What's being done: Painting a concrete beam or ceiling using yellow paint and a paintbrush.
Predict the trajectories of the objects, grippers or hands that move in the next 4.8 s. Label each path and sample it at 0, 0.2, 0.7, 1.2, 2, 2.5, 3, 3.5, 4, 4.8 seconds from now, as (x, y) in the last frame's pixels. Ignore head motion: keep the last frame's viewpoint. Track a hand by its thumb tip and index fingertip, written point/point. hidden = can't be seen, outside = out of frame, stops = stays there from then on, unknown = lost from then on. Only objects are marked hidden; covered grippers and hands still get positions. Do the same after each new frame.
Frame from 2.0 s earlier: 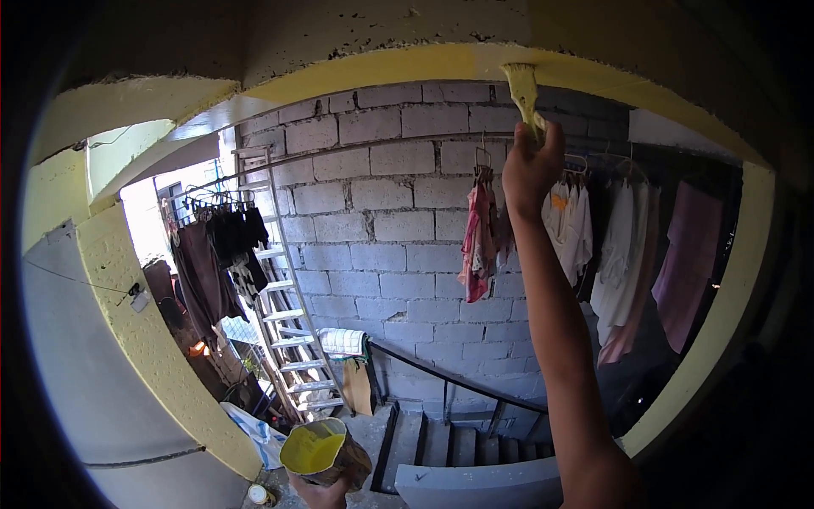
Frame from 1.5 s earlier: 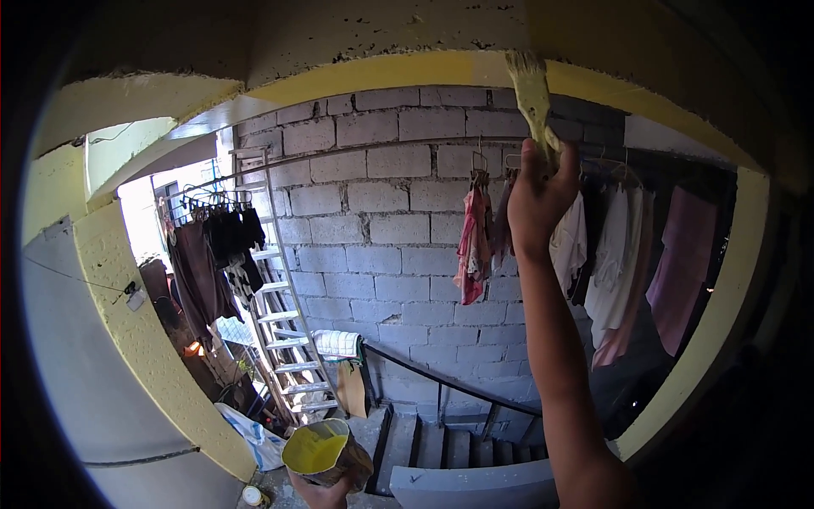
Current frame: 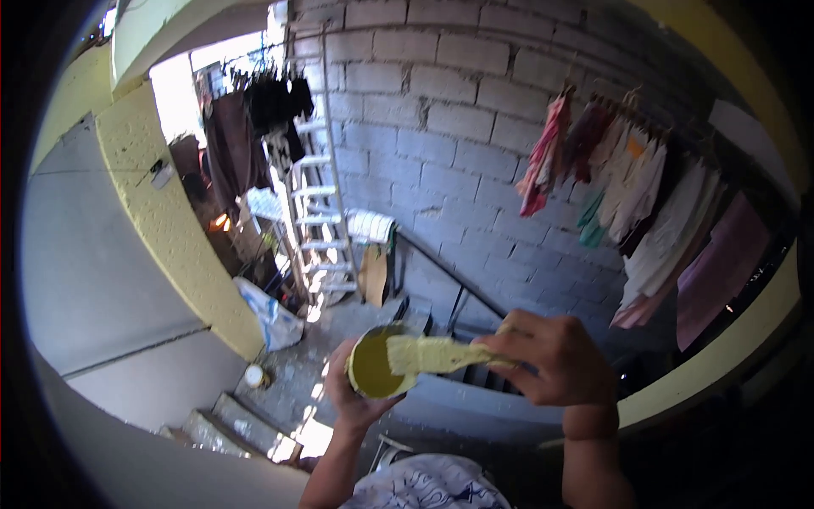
yellow paint-covered paintbrush: (445, 355) (456, 359) (456, 368) (444, 362) (427, 367) (409, 369) (477, 208) (604, 14) outside (571, 20)
small metal can of yellow paint: (383, 363) (410, 366) (425, 381) (418, 369) (390, 364) (376, 362) (346, 343) (333, 341) (342, 335) (341, 338)
left hand: (411, 385)/(361, 347) (434, 383)/(386, 342) (436, 391)/(398, 355) (432, 393)/(389, 348) (415, 386)/(366, 347) (403, 385)/(361, 355) (375, 365)/(331, 332) (355, 364)/(311, 328) (364, 357)/(317, 320) (364, 362)/(317, 323)
right hand: (499, 369)/(485, 344) (511, 367)/(499, 347) (494, 376)/(485, 360) (480, 373)/(466, 351) (470, 384)/(468, 362) (442, 391)/(442, 376) (485, 255)/(498, 238) (588, 49)/(604, 47) (585, 27)/(596, 25) (563, 44)/(573, 46)

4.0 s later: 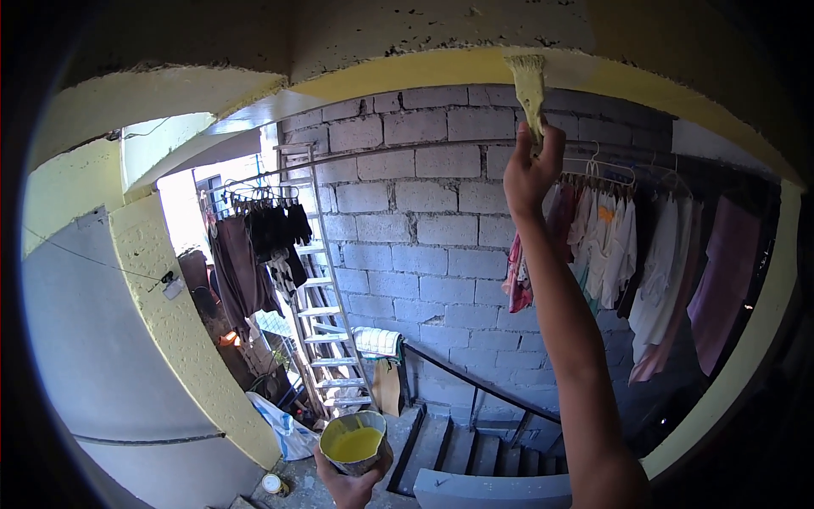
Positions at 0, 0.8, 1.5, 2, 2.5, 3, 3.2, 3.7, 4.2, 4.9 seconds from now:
yellow paint-covered paintbrush: (530, 93) (515, 120) (522, 100) (510, 90) (502, 108) (499, 105) (502, 101) (496, 102) (498, 85) (491, 107)
small metal can of yellow paint: (355, 444) (355, 446) (355, 452) (342, 453) (326, 455) (328, 455) (330, 455) (334, 456) (326, 456) (315, 461)
left hand: (378, 462)/(330, 433) (378, 466)/(331, 434) (382, 470)/(330, 441) (370, 470)/(317, 443) (359, 471)/(299, 446) (360, 471)/(302, 448) (367, 474)/(307, 445) (367, 477)/(310, 446) (355, 474)/(298, 450) (348, 475)/(291, 452)
right hand: (525, 127)/(534, 122) (513, 146)/(522, 145) (514, 147)/(528, 140) (505, 122)/(515, 120) (496, 132)/(506, 133) (494, 130)/(506, 130) (494, 132)/(507, 129) (488, 144)/(501, 135) (492, 118)/(504, 111) (489, 134)/(498, 132)

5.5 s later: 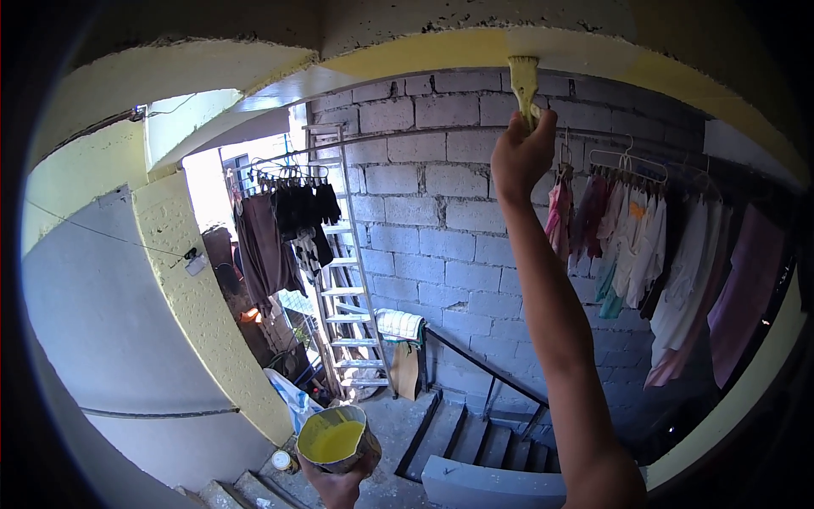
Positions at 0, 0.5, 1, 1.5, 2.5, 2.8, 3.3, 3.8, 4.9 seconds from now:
yellow paint-covered paintbrush: (525, 87) (521, 77) (528, 64) (524, 89) (514, 75) (513, 66) (517, 86) (519, 96) (445, 494)
small metal can of yellow paint: (336, 440) (339, 436) (340, 436) (329, 440) (334, 442) (336, 443) (334, 441) (334, 445) (405, 495)
left hand: (366, 457)/(312, 431) (367, 454)/(312, 428) (370, 453)/(313, 426) (361, 457)/(305, 431) (359, 458)/(312, 436) (358, 458)/(314, 434) (356, 457)/(317, 432) (365, 458)/(325, 434) (424, 507)/(381, 478)
right hand: (519, 112)/(531, 115) (512, 121)/(525, 112) (520, 100)/(533, 99) (519, 115)/(527, 114) (505, 114)/(519, 118) (510, 110)/(521, 106) (513, 114)/(521, 115) (518, 119)/(527, 121) (477, 498)/(471, 485)

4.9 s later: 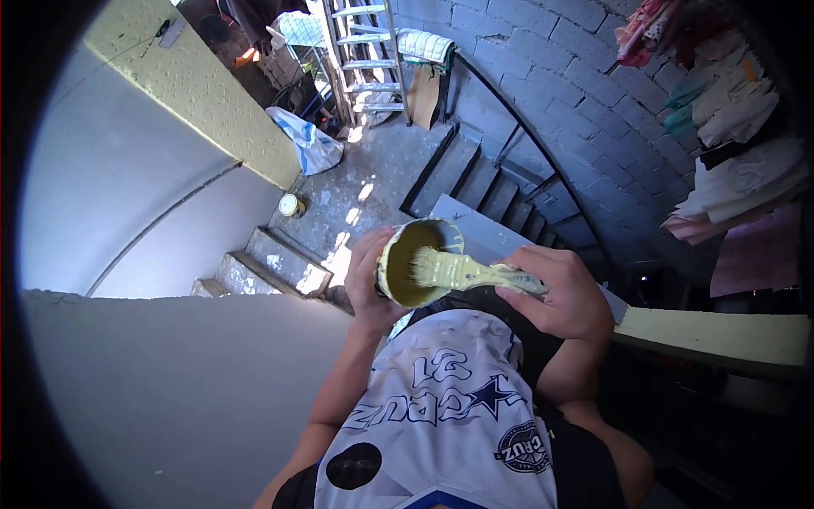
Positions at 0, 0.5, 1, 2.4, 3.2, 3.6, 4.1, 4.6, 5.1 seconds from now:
yellow paint-covered paintbrush: (471, 274) (453, 282) (456, 263) (435, 156) hidden hidden hidden hidden hidden
small metal can of yellow paint: (418, 263) (424, 287) (413, 276) (369, 169) (388, 104) (360, 112) (359, 111) (356, 118) (353, 125)
left hand: (437, 282)/(391, 239) (429, 297)/(397, 258) (422, 286)/(388, 244) (411, 192)/(355, 155) (418, 131)/(366, 90) (388, 133)/(335, 100) (386, 134)/(334, 101) (383, 140)/(330, 106) (381, 148)/(328, 113)
right hand: (509, 290)/(505, 268) (478, 297)/(484, 283) (487, 282)/(488, 264) (462, 191)/(470, 167) unknown

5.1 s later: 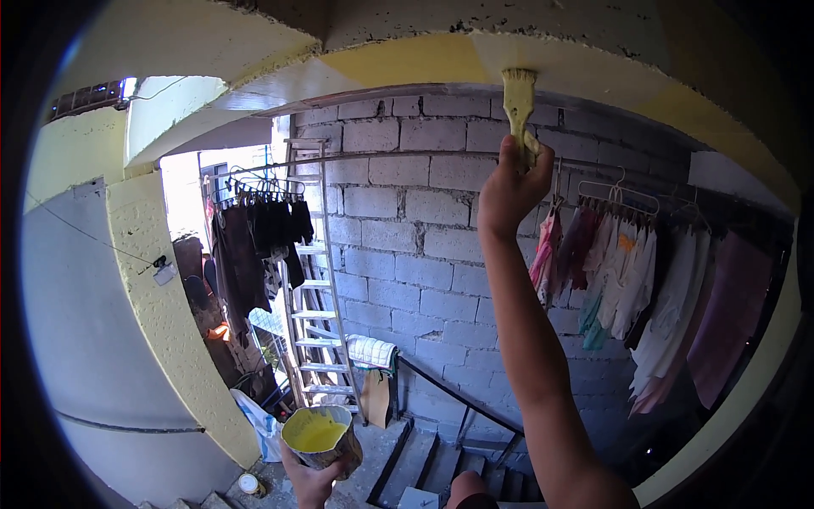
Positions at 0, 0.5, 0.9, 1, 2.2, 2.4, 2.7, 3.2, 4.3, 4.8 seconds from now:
yellow paint-covered paintbrush: (519, 109) (490, 101) (464, 91) (462, 96) (485, 78) (498, 98) (492, 106) (469, 121) (453, 89) (486, 85)
small metal can of yellow paint: (320, 438) (307, 455) (271, 467) (260, 470) (289, 459) (289, 463) (287, 461) (293, 464) (295, 463) (303, 463)
left hand: (345, 458)/(299, 424) (334, 479)/(286, 442) (298, 490)/(248, 452) (281, 491)/(239, 457) (312, 479)/(261, 449) (311, 482)/(261, 451) (311, 482)/(261, 450) (316, 484)/(264, 454) (316, 482)/(272, 454) (327, 482)/(279, 452)
right hand: (512, 136)/(520, 143) (489, 148)/(499, 148) (462, 130)/(469, 140) (460, 135)/(468, 144) (480, 113)/(487, 115) (491, 123)/(496, 127) (488, 130)/(493, 135) (470, 146)/(478, 149) (448, 135)/(458, 132) (481, 123)/(490, 124)

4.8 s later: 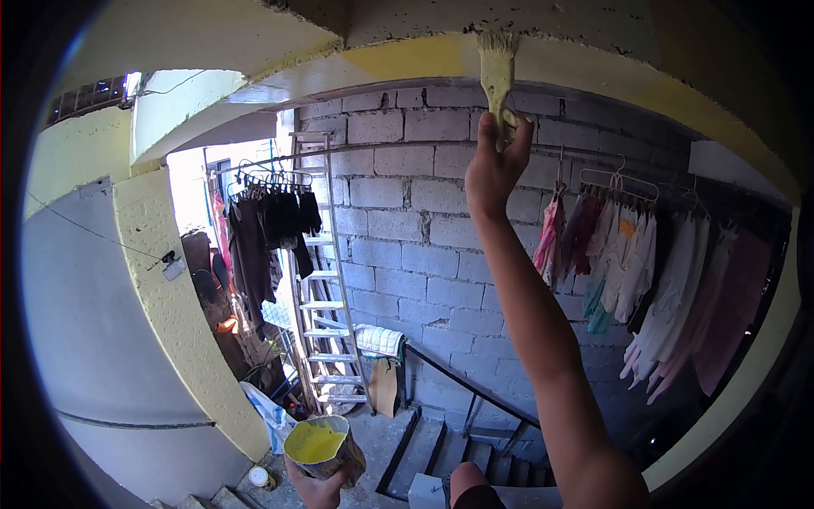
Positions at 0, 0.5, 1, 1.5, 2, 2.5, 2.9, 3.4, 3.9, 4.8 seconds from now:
yellow paint-covered paintbrush: (497, 79) (463, 82) (470, 90) (465, 106) (468, 84) (447, 77) (461, 90) (459, 105) (437, 85) (443, 77)
left hand: (346, 466)/(297, 438) (345, 468)/(295, 441) (341, 459)/(289, 434) (337, 466)/(285, 441) (334, 475)/(284, 448) (332, 472)/(284, 447) (336, 470)/(285, 442) (337, 470)/(285, 442) (339, 473)/(286, 443) (336, 463)/(297, 442)
right hand: (493, 113)/(501, 114) (463, 122)/(468, 120) (465, 115)/(471, 118) (463, 127)/(468, 132) (461, 112)/(468, 121) (442, 114)/(450, 114) (459, 116)/(466, 119) (454, 127)/(462, 130) (433, 112)/(442, 115) (440, 108)/(447, 110)

